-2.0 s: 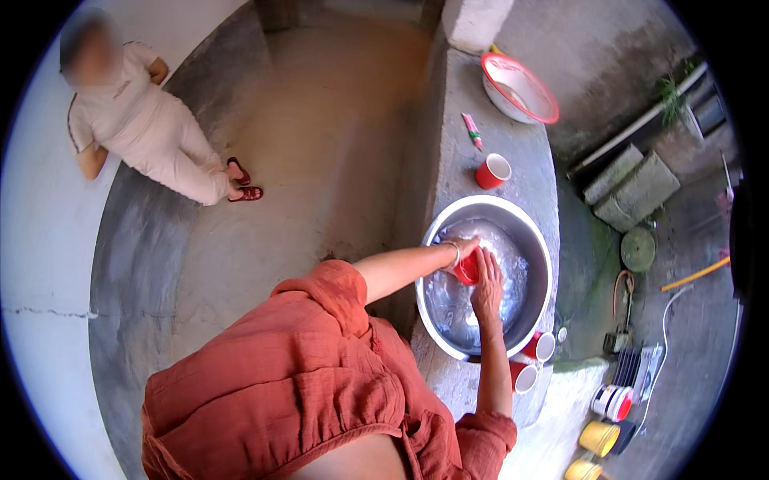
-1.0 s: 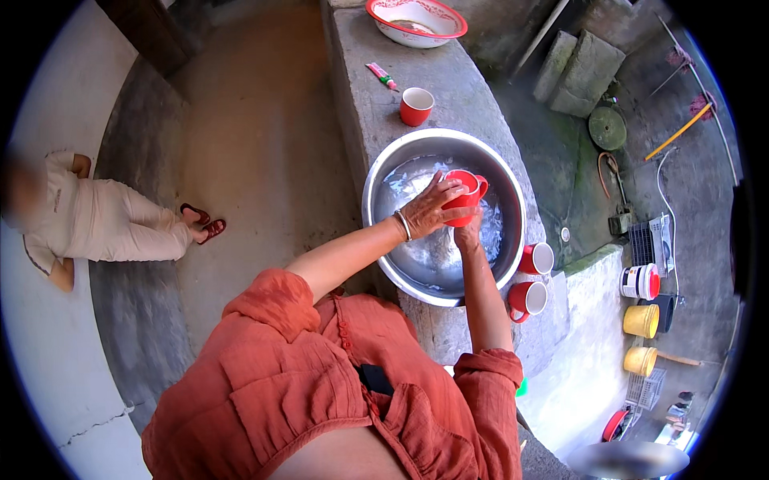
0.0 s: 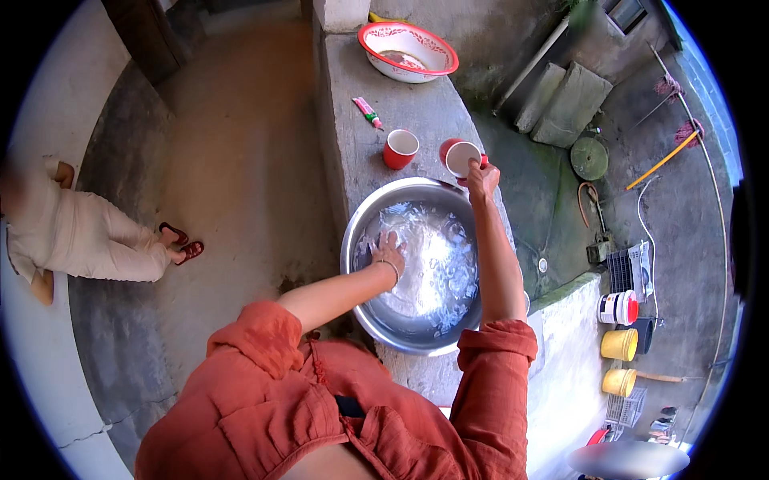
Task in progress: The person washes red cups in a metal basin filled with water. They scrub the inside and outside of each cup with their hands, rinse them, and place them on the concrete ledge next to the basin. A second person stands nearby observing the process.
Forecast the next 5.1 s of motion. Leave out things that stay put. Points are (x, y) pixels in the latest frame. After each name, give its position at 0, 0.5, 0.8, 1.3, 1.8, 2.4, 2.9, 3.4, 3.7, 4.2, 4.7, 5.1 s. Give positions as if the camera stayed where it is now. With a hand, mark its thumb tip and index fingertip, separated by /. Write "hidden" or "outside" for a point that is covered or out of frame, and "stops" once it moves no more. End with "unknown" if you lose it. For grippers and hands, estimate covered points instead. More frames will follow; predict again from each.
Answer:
red mug with white interior: (460, 157) (439, 161) stops
red mug with white interior: (513, 302) (513, 302) (513, 302) (507, 300) (459, 265) (406, 257) (404, 252) (401, 256) (402, 262) (426, 241) (398, 245) (409, 264)
left hand: (391, 288)/(400, 244) (395, 269)/(400, 247) (382, 289)/(396, 241) (382, 286)/(399, 237) (417, 285)/(430, 235) (405, 256)/(396, 250) (400, 258)/(408, 250) (394, 257)/(394, 246) (400, 268)/(403, 262) (415, 254)/(417, 245) (404, 242)/(400, 235) (407, 265)/(411, 252)
right hand: (471, 158)/(471, 162) (448, 158)/(448, 167) (484, 183)/(487, 183) (517, 301)/(516, 303) (477, 269)/(471, 271) (433, 274)/(439, 266) (400, 256)/(397, 239) (418, 240)/(413, 235) (412, 234)/(407, 230) (449, 230)/(420, 231) (419, 237)/(413, 226) (426, 229)/(428, 237)

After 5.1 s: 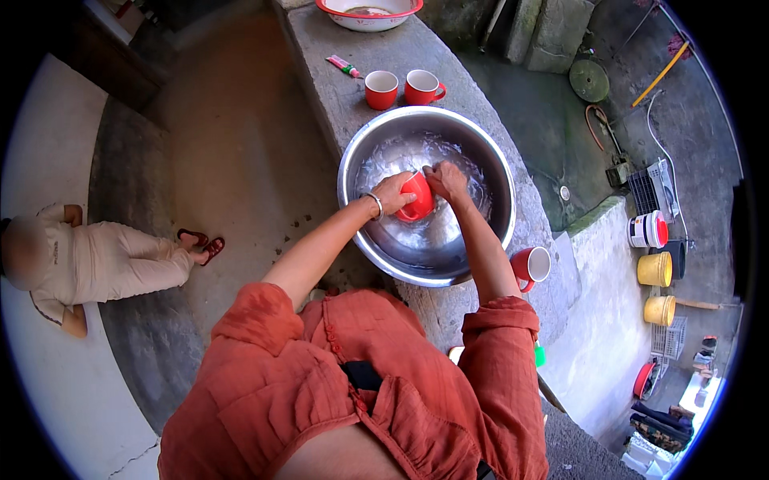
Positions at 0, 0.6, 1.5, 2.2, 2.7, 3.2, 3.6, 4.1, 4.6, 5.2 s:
red mug with white interior: (415, 197) (413, 194) (417, 168) (415, 187) (424, 177) (411, 177) (404, 176) (401, 179) (406, 184) (417, 187)
left hand: (413, 198)/(414, 185) (424, 179)/(398, 169) (412, 143)/(414, 156) (414, 158)/(407, 171) (413, 146)/(426, 159) (411, 156)/(410, 158) (403, 154)/(381, 161) (398, 153)/(382, 162) (405, 164)/(392, 166) (423, 178)/(415, 167)
right hand: (425, 160)/(430, 168) (424, 177)/(411, 181) (430, 157)/(414, 159) (422, 193)/(413, 178) (425, 176)/(417, 169) (410, 195)/(402, 178) (425, 179)/(420, 187) (432, 198)/(425, 189) (425, 165)/(420, 163) (436, 168)/(433, 159)

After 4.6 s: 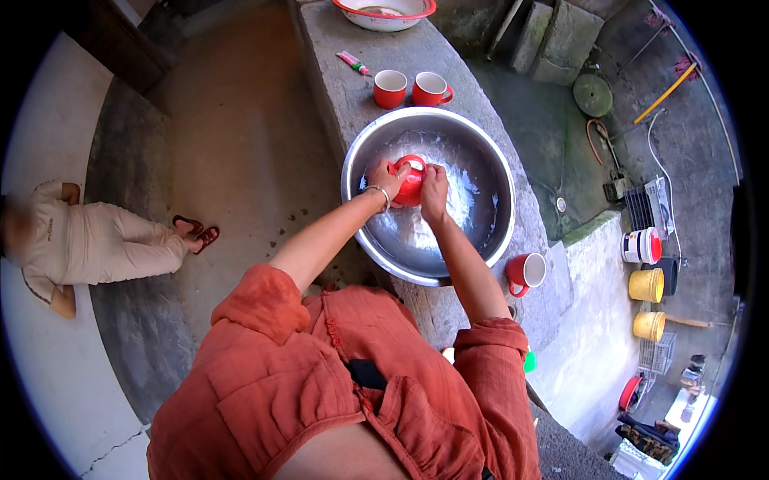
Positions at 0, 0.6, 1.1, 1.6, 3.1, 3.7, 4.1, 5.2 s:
left hand: (409, 163)/(395, 165) (426, 178)/(419, 167) (415, 159)/(417, 161) (424, 173)/(422, 167) (404, 160)/(400, 169) (420, 161)/(423, 171) (402, 157)/(393, 169) (414, 168)/(405, 179)
right hand: (429, 166)/(423, 164) (439, 170)/(437, 160) (436, 165)/(438, 154) (445, 165)/(444, 155) (398, 219)/(395, 194) (434, 179)/(420, 181) (443, 202)/(440, 190) (433, 210)/(434, 191)

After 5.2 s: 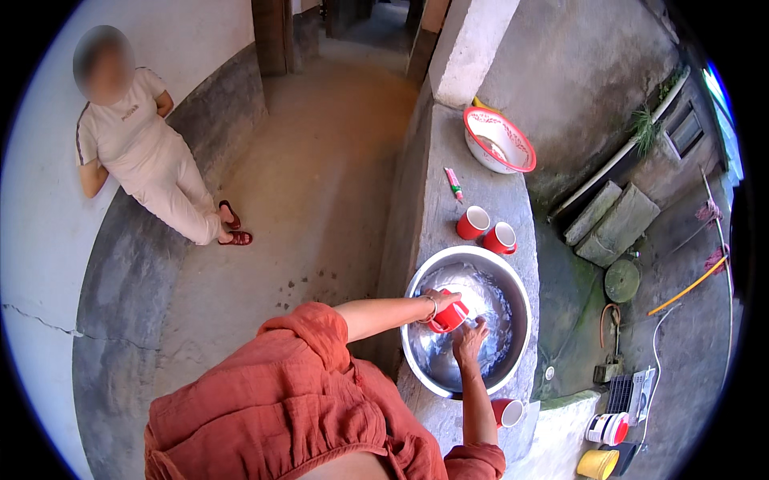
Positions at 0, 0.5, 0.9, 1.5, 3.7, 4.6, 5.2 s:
red mug with white interior: (448, 313) (449, 309) (450, 310) (450, 309) (460, 306) (469, 306) (467, 304)
left hand: (458, 294)/(444, 299) (458, 292)/(445, 297) (460, 292)/(448, 298) (457, 284)/(460, 303) (468, 288)/(465, 300) (476, 287)/(473, 297) (469, 273)/(473, 286)
right hand: (455, 334)/(463, 320) (462, 347)/(469, 335) (460, 339)/(465, 328) (482, 318)/(486, 316) (451, 317)/(458, 312) (450, 316)/(457, 306) (487, 310)/(474, 299)

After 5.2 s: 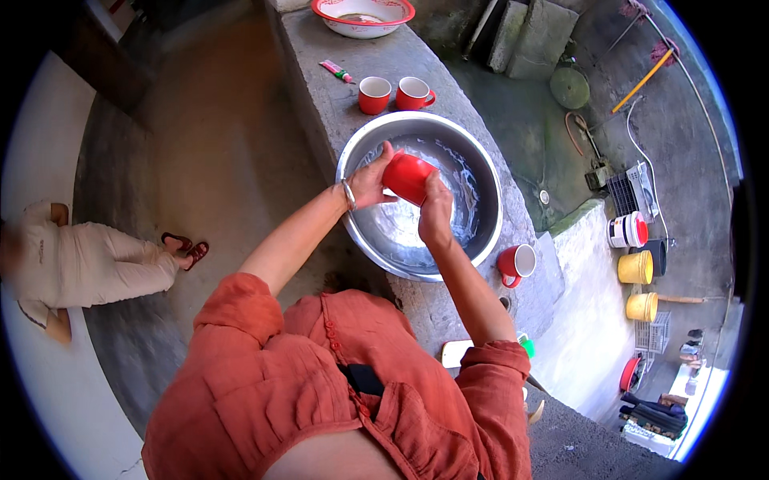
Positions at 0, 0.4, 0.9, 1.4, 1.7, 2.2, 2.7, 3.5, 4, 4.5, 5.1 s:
red mug with white interior: (410, 178) (404, 177) (410, 179) (411, 186) (400, 195) (402, 186) (405, 178) (391, 184) (397, 182) (403, 183) (409, 179)
left hand: (389, 146)/(407, 156) (401, 153)/(408, 163) (400, 150)/(414, 162) (409, 160)/(414, 172) (404, 167)/(395, 184) (394, 157)/(405, 176) (411, 154)/(406, 159) (400, 162)/(386, 167) (393, 155)/(397, 170) (398, 154)/(406, 167) (407, 158)/(403, 165)
right hand: (433, 173)/(415, 168) (395, 207)/(398, 191) (406, 187)/(405, 182) (409, 202)/(409, 186) (447, 204)/(448, 196) (401, 206)/(398, 199) (405, 203)/(398, 187) (432, 204)/(439, 195) (389, 204)/(390, 195) (407, 195)/(404, 189) (434, 172)/(416, 171)

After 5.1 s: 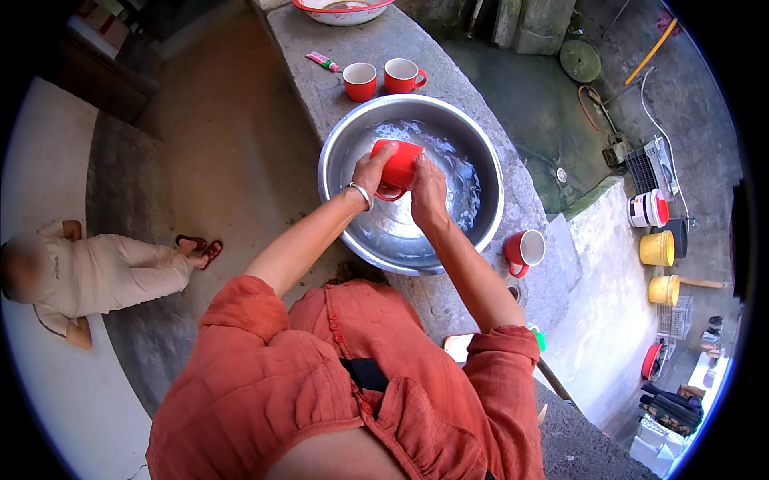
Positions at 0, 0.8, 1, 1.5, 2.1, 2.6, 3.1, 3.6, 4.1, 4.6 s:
red mug with white interior: (398, 166) (398, 166) (399, 170) (404, 168) (376, 159) (375, 165) (378, 167) (388, 178) (393, 173) (397, 169)
left hand: (393, 144)/(393, 151) (385, 135)/(414, 155) (399, 160)/(392, 140) (405, 182)/(396, 140) (380, 152)/(366, 137) (373, 149)/(377, 146) (367, 146)/(382, 154) (384, 154)/(394, 161) (395, 159)/(387, 152) (371, 137)/(400, 143)
right hand: (424, 156)/(405, 157) (411, 175)/(441, 145) (417, 165)/(440, 146) (424, 170)/(445, 141) (422, 186)/(431, 167) (408, 177)/(397, 160) (408, 173)/(404, 161) (401, 193)/(386, 171) (420, 160)/(414, 158) (426, 157)/(425, 150)

